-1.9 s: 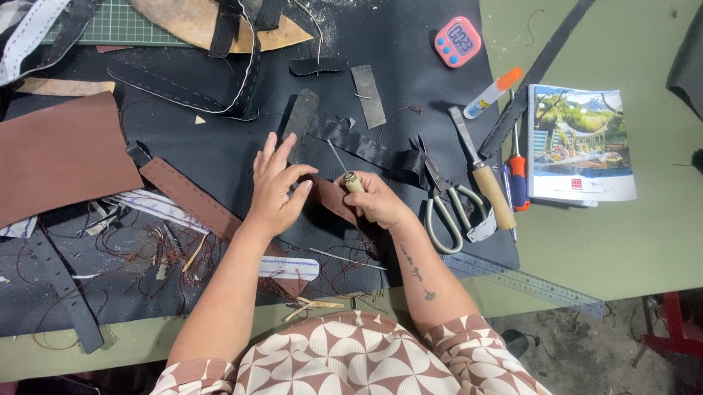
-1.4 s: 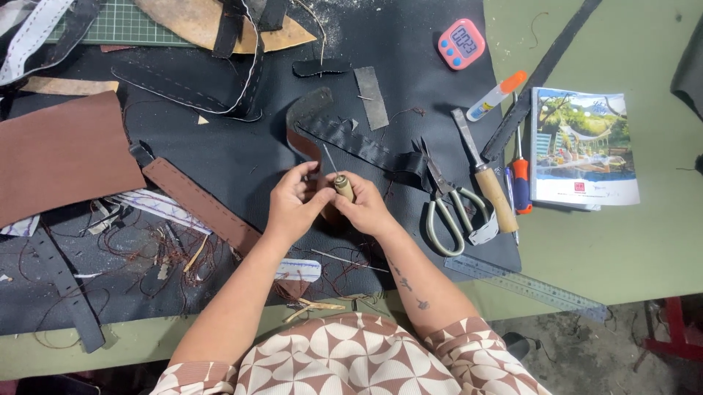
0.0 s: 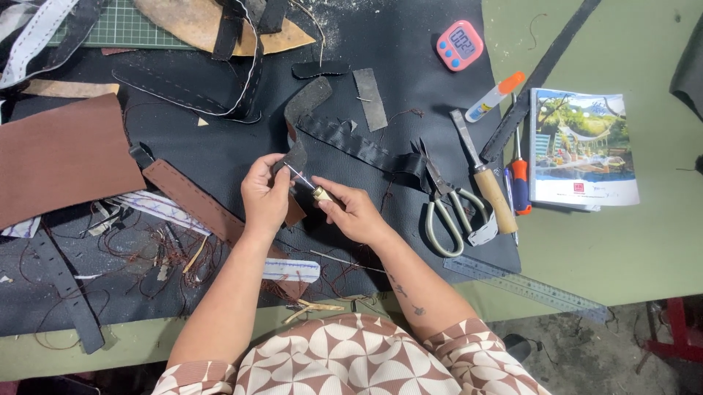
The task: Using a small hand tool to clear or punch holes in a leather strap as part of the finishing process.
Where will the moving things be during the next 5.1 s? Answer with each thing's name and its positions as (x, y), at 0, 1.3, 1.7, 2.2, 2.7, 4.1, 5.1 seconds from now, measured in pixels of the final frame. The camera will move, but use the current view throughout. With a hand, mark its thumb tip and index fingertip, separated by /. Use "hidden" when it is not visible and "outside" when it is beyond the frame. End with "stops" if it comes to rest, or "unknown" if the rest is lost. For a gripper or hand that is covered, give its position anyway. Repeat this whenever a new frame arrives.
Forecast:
brown leather strap with dark backing: (294, 157) (306, 160) (307, 160) (310, 161) (314, 157) (301, 170) (320, 157)
left hand: (284, 169)/(287, 156) (296, 176)/(302, 160) (301, 169)/(298, 162) (302, 168)/(301, 168) (309, 172)/(306, 158) (277, 164)/(281, 163) (304, 178)/(299, 160)

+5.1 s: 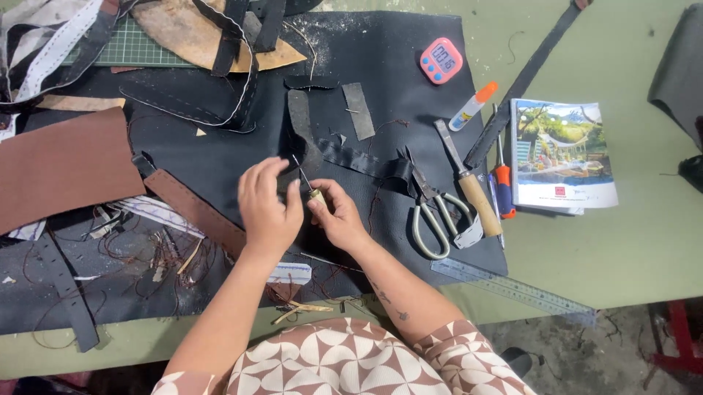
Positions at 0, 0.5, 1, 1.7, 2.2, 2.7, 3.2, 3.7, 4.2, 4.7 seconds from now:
wooden-handled awl: (314, 193) (313, 194) (310, 199) (312, 200) (310, 199) (305, 199) (305, 203) (307, 213) (307, 209) (307, 207)
brown leather strap with dark backing: (311, 162) (306, 165) (306, 170) (303, 174) (308, 179) (302, 172) (290, 177) (291, 180) (291, 180) (272, 171)
left hand: (293, 180)/(288, 162) (295, 173)/(291, 168) (283, 171)/(288, 174) (282, 175)/(286, 182) (285, 177)/(286, 173) (280, 172)/(282, 177) (268, 171)/(274, 176) (270, 175)/(275, 181) (272, 173)/(276, 180) (255, 165)/(262, 171)
right hand: (312, 201)/(309, 186) (310, 205)/(312, 188) (307, 208)/(309, 193) (311, 208)/(310, 195) (310, 206)/(305, 194) (308, 202)/(298, 183) (306, 208)/(297, 191) (310, 209)/(294, 198) stops

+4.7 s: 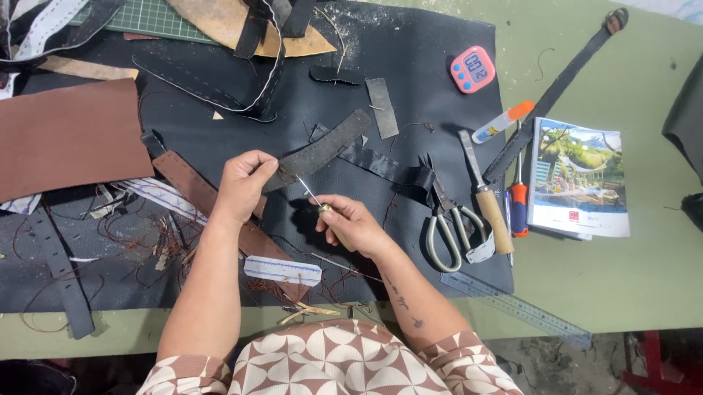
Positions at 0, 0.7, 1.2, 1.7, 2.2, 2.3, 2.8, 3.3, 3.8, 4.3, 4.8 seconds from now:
wooden-handled awl: (323, 207) (346, 196) (348, 194) (350, 195) (349, 198) (349, 199) (358, 195) (359, 194) (351, 197) (378, 182) (341, 190)
brown leather strap with dark backing: (292, 168) (328, 176) (337, 175) (334, 174) (328, 175) (328, 175) (314, 170) (327, 178) (322, 220) (300, 179) (306, 188)
left hand: (275, 159)/(282, 166) (312, 183)/(317, 184) (320, 188)/(325, 189) (313, 177)/(320, 183) (311, 177)/(315, 182) (310, 175)/(314, 179) (302, 170)/(305, 173) (330, 194)/(340, 190) (328, 196)/(336, 194) (294, 179)/(298, 173) (296, 187)/(302, 175)
right hand: (324, 213)/(311, 200) (324, 204)/(332, 192) (329, 201)/(332, 196) (328, 206)/(330, 198) (330, 209)/(329, 204) (327, 211)/(329, 207) (337, 203)/(336, 197) (330, 203)/(334, 184) (325, 211)/(326, 191) (358, 182)/(370, 162) (339, 198)/(337, 177)

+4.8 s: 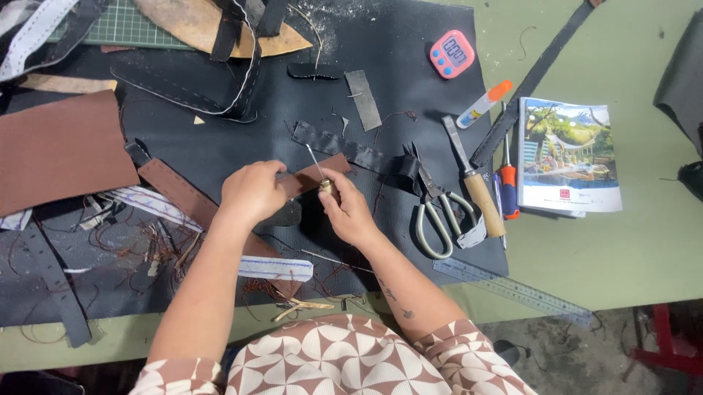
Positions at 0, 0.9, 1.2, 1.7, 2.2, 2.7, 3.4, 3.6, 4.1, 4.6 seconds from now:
wooden-handled awl: (326, 184) (312, 191) (312, 191) (311, 191) (312, 191) (315, 193) (303, 187) stops
brown leather strap with dark backing: (290, 184) (281, 166) (281, 166) (282, 167) (283, 167) (298, 164) stops
left hand: (279, 185)/(286, 172) (275, 157)/(283, 149) (273, 159)/(283, 150) (268, 164)/(286, 153) (268, 166)/(286, 154) (292, 161)/(289, 165) (287, 158)/(285, 160) stops
right hand: (325, 193)/(322, 172) (318, 201)/(310, 178) (318, 200)/(309, 179) (319, 199)/(310, 178) (318, 198)/(309, 179) (317, 198)/(311, 180) (310, 200)/(301, 177) (303, 192)/(297, 177) (301, 191)/(296, 174) (300, 187)/(295, 172)

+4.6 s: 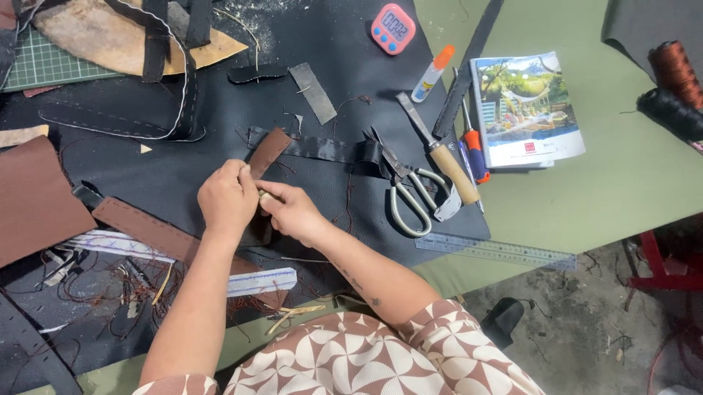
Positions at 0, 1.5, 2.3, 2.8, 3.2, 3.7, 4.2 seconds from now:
wooden-handled awl: (264, 196) (240, 168) (266, 195) (261, 193) (263, 196) (283, 214) (291, 209)
brown leather strap with dark backing: (255, 173) (258, 189) (229, 174) (236, 172) (232, 182) (245, 204) (259, 191)
left hand: (244, 169)/(245, 173) (243, 184)/(229, 163) (221, 181)/(229, 183) (238, 180)/(234, 161) (234, 170)/(234, 170) (257, 174)/(260, 173) (262, 193)/(264, 193)
right hand: (264, 196)/(257, 182) (265, 200)/(264, 186) (266, 199)/(261, 186) (264, 199)/(254, 179) (267, 202)/(256, 182) (285, 220)/(275, 204) (291, 217)/(282, 201)

